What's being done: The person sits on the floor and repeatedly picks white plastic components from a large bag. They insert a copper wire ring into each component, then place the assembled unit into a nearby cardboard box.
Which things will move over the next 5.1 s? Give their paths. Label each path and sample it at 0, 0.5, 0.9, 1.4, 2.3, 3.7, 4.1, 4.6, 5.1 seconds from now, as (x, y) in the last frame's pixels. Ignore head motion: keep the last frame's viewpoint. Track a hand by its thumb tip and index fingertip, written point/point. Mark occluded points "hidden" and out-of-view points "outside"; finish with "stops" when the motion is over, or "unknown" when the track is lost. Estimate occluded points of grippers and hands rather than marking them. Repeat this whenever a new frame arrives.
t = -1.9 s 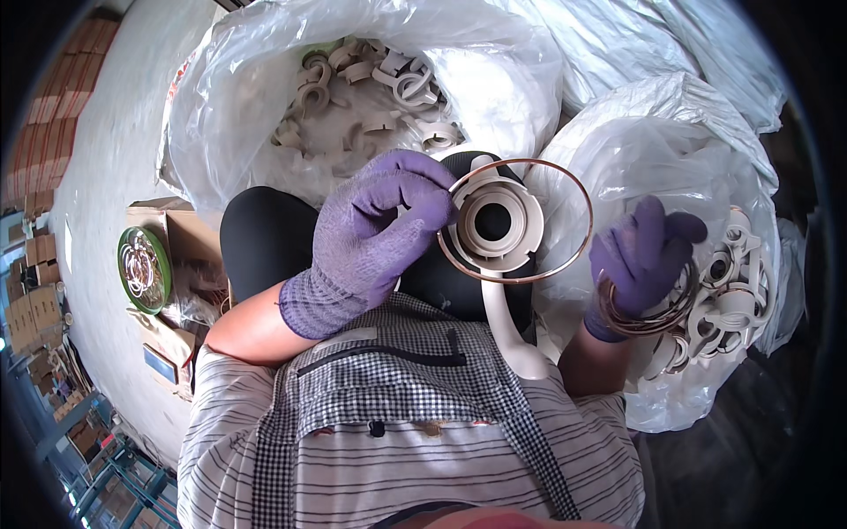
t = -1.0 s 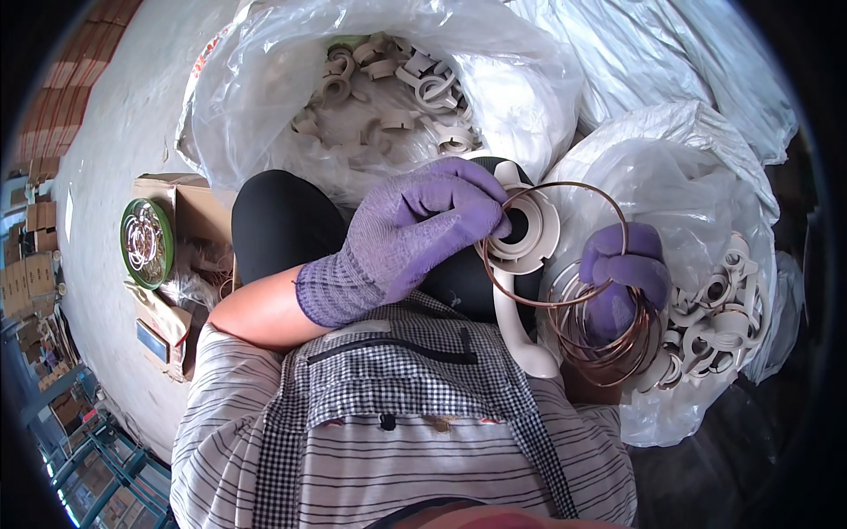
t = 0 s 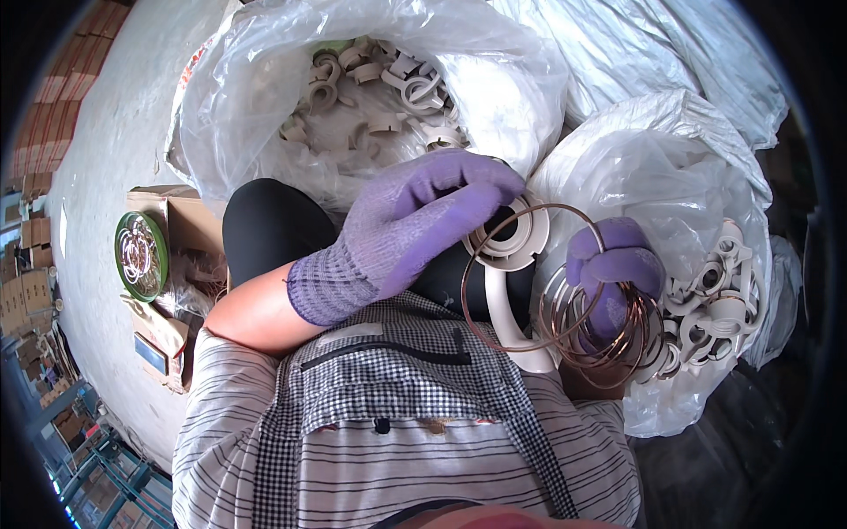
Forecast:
copper ring: (533, 278) (519, 251) (523, 225) (536, 231) (546, 220) (509, 238) (510, 238) (510, 239) (507, 245)
bunch of copper rings: (602, 328) (611, 319) (598, 332) (618, 321) (605, 328) (528, 279) (531, 288) (537, 289) (545, 294)
left hand: (479, 195)/(509, 196) (519, 207)/(530, 206) (514, 176)/(524, 176) (519, 183)/(518, 191) (518, 172)/(528, 135) (483, 215)/(502, 180) (484, 214)/(501, 185) (482, 214)/(497, 189) (487, 272)/(504, 187)
right hand: (586, 294)/(588, 267) (578, 258)/(564, 244) (555, 264)/(540, 263) (579, 256)/(559, 225) (570, 264)/(548, 235) (539, 254)/(540, 193) (541, 250)/(546, 197) (540, 253)/(546, 203) (518, 290)/(533, 213)

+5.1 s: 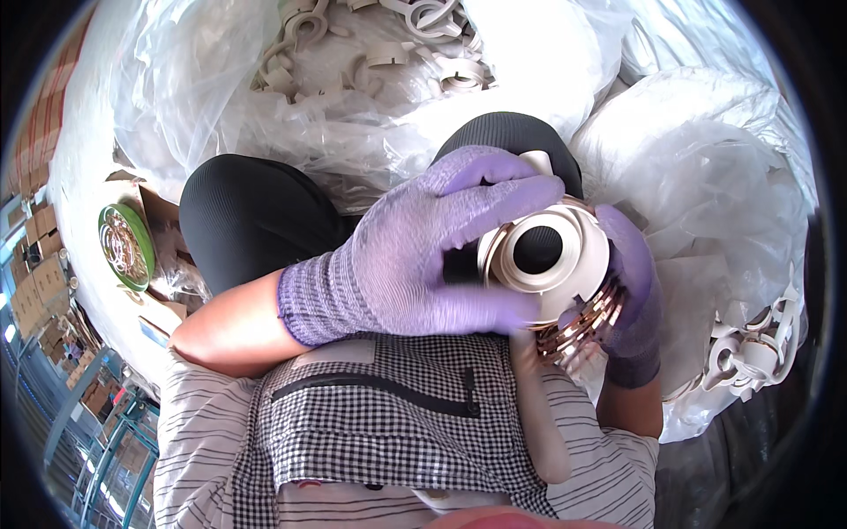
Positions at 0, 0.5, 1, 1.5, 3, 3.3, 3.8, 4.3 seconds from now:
white plastic component with handle: (543, 257) (536, 248) (532, 237) (517, 213) (631, 357) (632, 436) (781, 337) (782, 279)
copper ring: (545, 262) (538, 252) (533, 239) (518, 218) (644, 345) (642, 442) hidden hidden
bunch of copper rings: (582, 324) (576, 317) (577, 309) (558, 297) (606, 419) (608, 440) (755, 374) (760, 315)
left hand: (514, 313)/(555, 189) (504, 313)/(544, 181) (504, 294)/(534, 162) (511, 272)/(540, 142) (515, 493)/(549, 502) (555, 491)/(579, 528) (485, 350)/(501, 264) (480, 332)/(511, 263)
right hand: (550, 308)/(585, 209) (552, 299)/(577, 191) (551, 274)/(567, 175) (524, 254)/(562, 152) (538, 345)/(591, 335) (538, 363)/(594, 337) (770, 358)/(776, 353) (772, 303)/(787, 299)

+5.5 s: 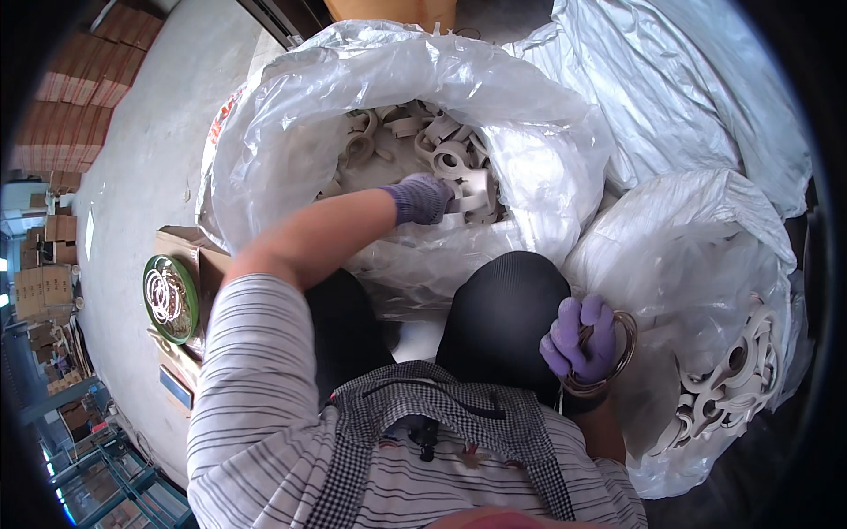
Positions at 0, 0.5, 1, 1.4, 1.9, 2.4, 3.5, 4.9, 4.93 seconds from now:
bunch of copper rings: (596, 353) (616, 378) (616, 392) (588, 387) (659, 449) (632, 427) (583, 426) (570, 389) (568, 391)
white plastic component with handle: (463, 189) (520, 325) (532, 345) (541, 365) (541, 365) (541, 365) (541, 365) (536, 335) (536, 335)
copper ring: hidden hidden hidden hidden (562, 359) (558, 358) (545, 369) (534, 343) (534, 343)
left hand: (437, 217)/(440, 206) (478, 416)/(506, 428) (518, 386)/(547, 301) (545, 410)/(555, 382) (504, 341)/(520, 339) (497, 329)/(517, 336) (516, 359)/(533, 319) (500, 384)/(528, 291) (501, 384)/(529, 291)
right hand: (610, 306)/(586, 318) (593, 310)/(561, 297) (601, 325)/(584, 296) (591, 342)/(588, 284) (715, 404)/(698, 404) (655, 367)/(660, 361) (579, 373)/(588, 362) (526, 395)/(560, 314) (527, 394)/(557, 315)

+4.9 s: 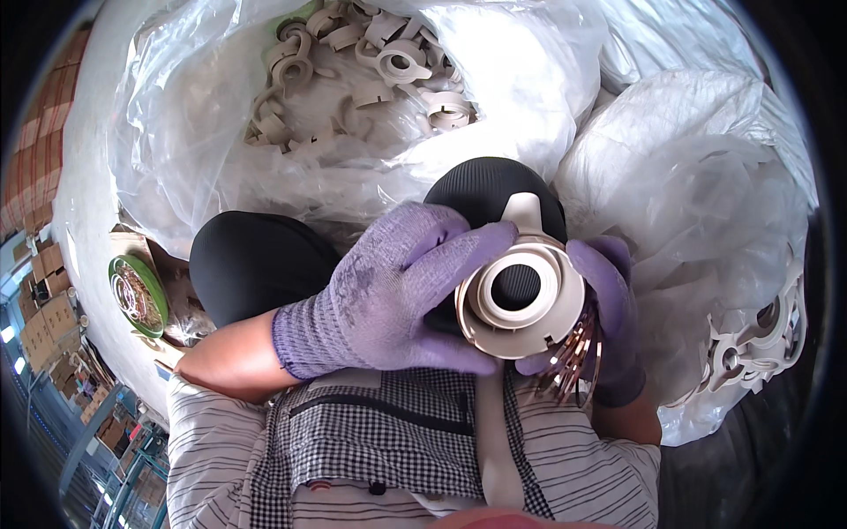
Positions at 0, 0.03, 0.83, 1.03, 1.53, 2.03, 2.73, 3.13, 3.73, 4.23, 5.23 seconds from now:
bunch of copper rings: (573, 357) (570, 359) (561, 356) (551, 357) (565, 388) (639, 446) (568, 429) (565, 454) (549, 395) (768, 168) (615, 397)
white plastic component with handle: (520, 292) (520, 292) (516, 289) (511, 290) (511, 291) (508, 257) (541, 333) (520, 248) (73, 134) (486, 278) (525, 344)
copper ring: (520, 296) (520, 296) (514, 288) (509, 290) (547, 301) (584, 350) (532, 342) (525, 377) (478, 323) hidden hidden
left hand: (476, 356)/(503, 226) (478, 355)/(505, 226) (487, 350)/(519, 215) (494, 338)/(530, 219) (492, 348)/(518, 217) (496, 329)/(481, 187) (511, 355)/(594, 275) (516, 299)/(510, 188) (69, 193)/(119, 90) (477, 334)/(443, 232) (509, 441)/(524, 398)
right hand: (516, 359)/(555, 252) (517, 358)/(552, 253) (521, 316)/(544, 228) (510, 327)/(545, 221) (531, 365)/(577, 338) (619, 421)/(653, 399) (546, 403)/(542, 379) (554, 430)/(579, 417) (574, 352)/(552, 346) (774, 130)/(754, 75) (591, 344)/(588, 287)

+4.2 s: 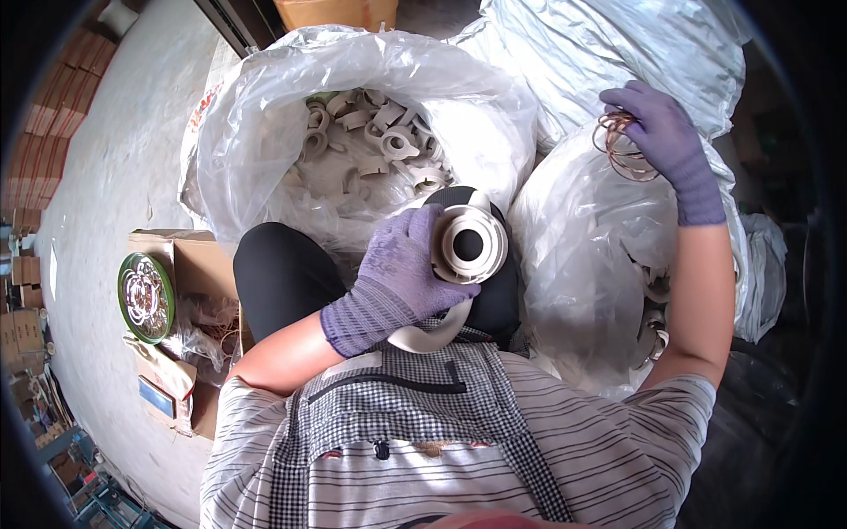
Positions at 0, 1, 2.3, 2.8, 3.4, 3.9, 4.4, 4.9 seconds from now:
bunch of copper rings: (627, 144) (572, 304) (583, 346) (574, 348) (576, 367) (569, 350) (551, 329) (530, 314)
white plastic component with handle: (468, 245) (499, 268) stops
copper ring: hidden (521, 266) (525, 257) (536, 268) (535, 283) (533, 279) (501, 280) (496, 268)
left hand: (466, 284)/(443, 211) (503, 283)/(504, 263) (498, 260)/(503, 251) (510, 269)/(515, 268) (505, 261)/(523, 239) (517, 275)/(514, 229) (476, 261)/(478, 237) (481, 241)/(481, 216)
right hand: (626, 121)/(605, 97) (538, 257)/(527, 229) (566, 286)/(560, 271) (556, 286)/(565, 269) (571, 318)/(587, 299) (564, 285)/(562, 248) (527, 273)/(539, 245) (514, 262)/(524, 227)

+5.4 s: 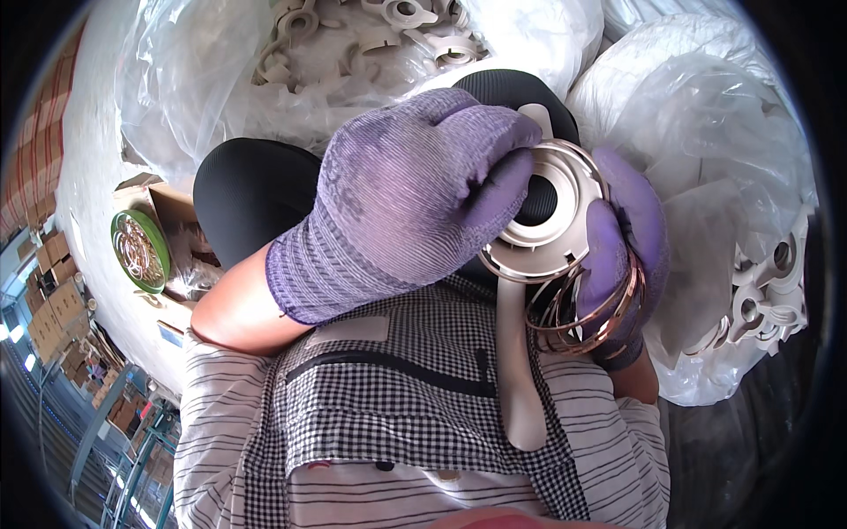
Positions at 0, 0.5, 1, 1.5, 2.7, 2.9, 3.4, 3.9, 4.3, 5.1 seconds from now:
bunch of copper rings: (586, 304) (593, 290) (612, 284) (613, 280) (579, 258) (580, 269) (593, 342) (590, 391) (558, 498) (533, 468)
white plastic component with handle: (541, 212) (530, 209) (539, 206) (531, 210) (527, 181) (534, 190) (529, 242) (585, 299) (529, 439) (532, 420)
copper ring: (544, 212) (532, 212) (537, 208) (533, 210) (529, 185) (535, 195) (551, 258) (591, 316) (581, 462) (536, 441)
left hand: (517, 166)/(524, 129) (490, 163)/(518, 135) (510, 211)/(522, 138) (503, 283)/(530, 138) (511, 243)/(533, 115) (529, 236)/(544, 117) (501, 295)/(556, 166) (276, 404)/(317, 171) (484, 446)/(529, 471) (469, 431)/(464, 469)
right hand: (586, 205)/(598, 160) (568, 227)/(591, 166) (574, 210)/(577, 169) (596, 191)/(575, 155) (532, 241)/(566, 126) (535, 228)/(567, 122) (527, 311)/(621, 144) (619, 305)/(712, 337) (555, 456)/(625, 506) (510, 423)/(598, 465)

